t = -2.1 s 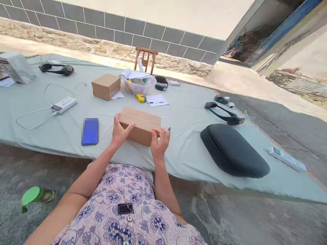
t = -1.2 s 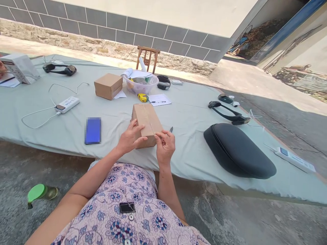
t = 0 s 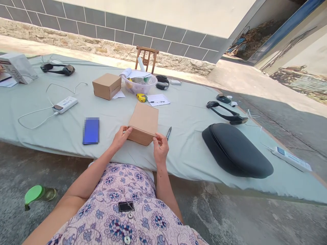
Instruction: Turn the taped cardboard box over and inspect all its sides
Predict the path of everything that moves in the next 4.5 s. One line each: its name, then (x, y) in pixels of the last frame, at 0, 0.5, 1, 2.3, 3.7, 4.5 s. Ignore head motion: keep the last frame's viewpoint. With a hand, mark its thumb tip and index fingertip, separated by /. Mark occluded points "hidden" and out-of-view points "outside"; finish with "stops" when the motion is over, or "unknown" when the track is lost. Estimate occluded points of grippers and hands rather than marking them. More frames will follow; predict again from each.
taped brown cardboard box: (143, 123) (139, 123) (146, 126) (139, 121) (142, 124) (148, 136)
left hand: (131, 127)/(129, 128) (122, 123)/(127, 126) (136, 130)/(133, 131) (123, 126)/(123, 124) (126, 125)/(123, 125) (126, 124)/(124, 123)
right hand: (154, 138)/(155, 134) (147, 140)/(151, 133) (155, 140)/(161, 132) (153, 139)/(156, 133) (151, 142)/(157, 132) (162, 142)/(172, 132)

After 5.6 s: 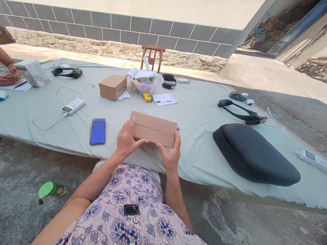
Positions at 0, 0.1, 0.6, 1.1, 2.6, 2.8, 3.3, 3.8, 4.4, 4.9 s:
left hand: (149, 140)/(134, 118) (144, 134)/(129, 117) (133, 131)/(129, 122) (127, 136)/(129, 128) (145, 137)/(132, 125) (139, 133)/(131, 123) (138, 131)/(130, 123) (153, 156)/(148, 130) (148, 153)/(146, 132) (137, 135)/(134, 121)
right hand: (158, 143)/(176, 131) (166, 141)/(177, 132) (164, 141)/(166, 134) (158, 144)/(162, 137) (152, 139)/(164, 140) (159, 140)/(162, 140) (160, 146)/(159, 142) (153, 146)/(151, 146) (171, 140)/(174, 136) (167, 141)/(166, 137)

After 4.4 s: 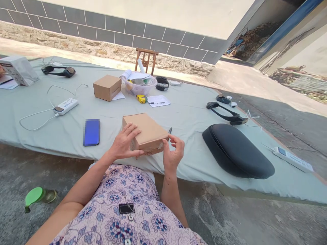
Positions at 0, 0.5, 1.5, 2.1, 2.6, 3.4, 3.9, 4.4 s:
taped brown cardboard box: (145, 133) (142, 128) (143, 124) (136, 123) (137, 119) (140, 121) (140, 122) (139, 128)
left hand: (143, 152)/(141, 132) (132, 135)/(129, 121) (131, 131)/(129, 124) (108, 119)/(116, 124) (105, 122)/(119, 114) (130, 132)/(123, 117) (123, 126)/(129, 119) (124, 126)/(125, 118)
right hand: (164, 139)/(168, 136) (161, 140)/(160, 136) (145, 146)/(153, 134) (148, 143)/(157, 133) (144, 143)/(159, 132) (148, 143)/(168, 132) (155, 141)/(155, 138) (150, 143)/(152, 139)

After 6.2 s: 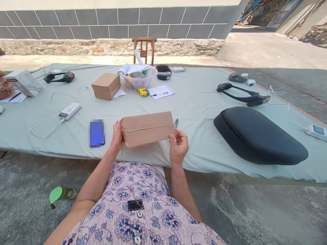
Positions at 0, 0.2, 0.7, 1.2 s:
left hand: (120, 121)/(122, 120) (120, 121)/(125, 119) (115, 120)/(119, 116) (122, 121)/(122, 114)
right hand: (171, 134)/(175, 130) (169, 134)/(171, 131) (166, 136)/(170, 133) (167, 134)/(168, 132)

